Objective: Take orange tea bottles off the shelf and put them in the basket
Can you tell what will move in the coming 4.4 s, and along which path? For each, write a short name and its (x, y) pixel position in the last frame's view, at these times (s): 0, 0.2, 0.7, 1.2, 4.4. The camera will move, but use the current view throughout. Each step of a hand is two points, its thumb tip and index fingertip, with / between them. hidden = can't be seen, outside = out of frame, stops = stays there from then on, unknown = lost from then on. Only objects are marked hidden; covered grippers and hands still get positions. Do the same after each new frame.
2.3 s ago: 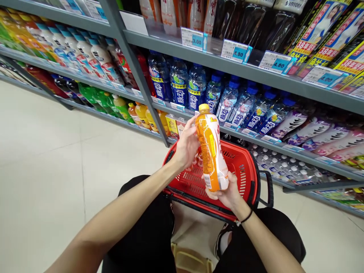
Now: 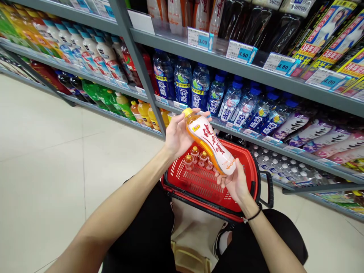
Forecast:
orange tea bottle with yellow cap: (210, 143) (209, 144) (215, 151) (203, 168) (218, 176)
left hand: (186, 112)/(201, 111) (189, 114)/(202, 111) (217, 147)/(213, 138) (213, 166)/(209, 163) (223, 54)/(205, 62)
right hand: (235, 157)/(216, 163) (231, 158)/(212, 174) (233, 161)/(225, 170) (233, 173)/(235, 175) unknown

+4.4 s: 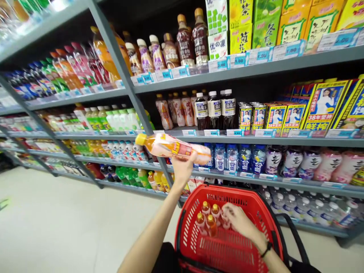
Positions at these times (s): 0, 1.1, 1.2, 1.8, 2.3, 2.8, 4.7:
orange tea bottle with yellow cap: (173, 149) (208, 211) (204, 210) (212, 205) (216, 209) (216, 216) (209, 202)
left hand: (195, 150)/(190, 151) (212, 205)/(203, 186) (212, 206)/(203, 186) (218, 210)/(205, 185) (219, 221)/(212, 188) (225, 229)/(212, 194) (213, 203)/(205, 185)

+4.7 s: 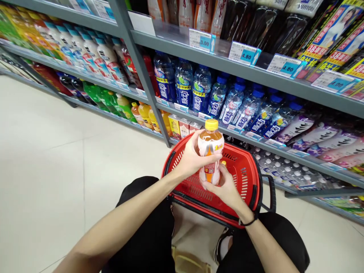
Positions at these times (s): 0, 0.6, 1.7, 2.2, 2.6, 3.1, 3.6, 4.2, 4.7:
orange tea bottle with yellow cap: (211, 154) (208, 160) (212, 160) (209, 156) (211, 153) (210, 149) (205, 149) (201, 153) (203, 147)
left hand: (222, 158)/(212, 133) (217, 163)/(217, 139) (221, 173)/(219, 144) (210, 148)/(215, 130) (192, 124)/(202, 123) (194, 122)/(198, 124) (185, 116)/(193, 119) (183, 118)/(194, 120) (180, 119)/(196, 115)
right hand: (203, 182)/(208, 164) (198, 185)/(208, 166) (205, 177)/(217, 167) (201, 183)/(213, 166) (226, 167)/(209, 176) (237, 160)/(215, 171) (223, 174)/(224, 158) (221, 180)/(226, 164) (215, 182)/(224, 161)

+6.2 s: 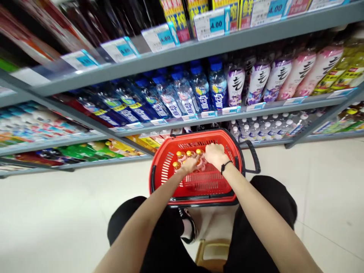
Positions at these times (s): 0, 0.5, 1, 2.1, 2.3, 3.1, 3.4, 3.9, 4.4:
orange tea bottle with yellow cap: (23, 39) (23, 39) (23, 39) (6, 20) (2, 15) (114, 115) (160, 156) (154, 161) (165, 161)
left hand: (201, 165)/(201, 158) (200, 167)/(200, 162) (148, 127)/(149, 128) unknown
right hand: (207, 156)/(209, 155) (206, 166)/(206, 167) (204, 173)/(205, 172) (199, 170)/(200, 171) (198, 171)/(199, 170) (181, 147)/(180, 154) (164, 157)/(160, 170) unknown

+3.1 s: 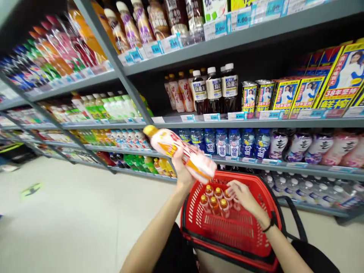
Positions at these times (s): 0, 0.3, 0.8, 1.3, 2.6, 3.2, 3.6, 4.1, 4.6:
orange tea bottle with yellow cap: (195, 149) (217, 187) (216, 190) (220, 191) stops
right hand: (231, 184)/(226, 190) (226, 190)/(215, 199) unknown

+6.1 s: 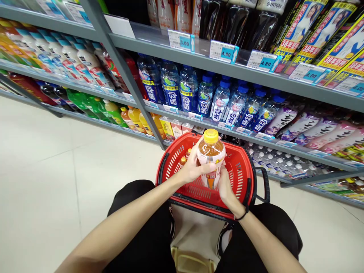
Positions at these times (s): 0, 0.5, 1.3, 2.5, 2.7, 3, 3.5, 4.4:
orange tea bottle with yellow cap: (210, 159) (211, 159) (212, 159) (212, 159) (212, 159) (212, 159) (200, 153) (209, 149)
left hand: (217, 170)/(220, 138) (218, 167)/(216, 142) (223, 167)/(216, 145) (223, 166)/(216, 146) (223, 166)/(216, 145) (223, 165)/(216, 144) (203, 135)/(201, 130) (186, 122)/(197, 125)
right hand: (217, 162)/(207, 165) (216, 161)/(207, 164) (215, 162)/(207, 168) (217, 162)/(206, 167) (218, 161)/(206, 166) (218, 161)/(207, 170) (214, 162)/(203, 168) (233, 160)/(206, 165)

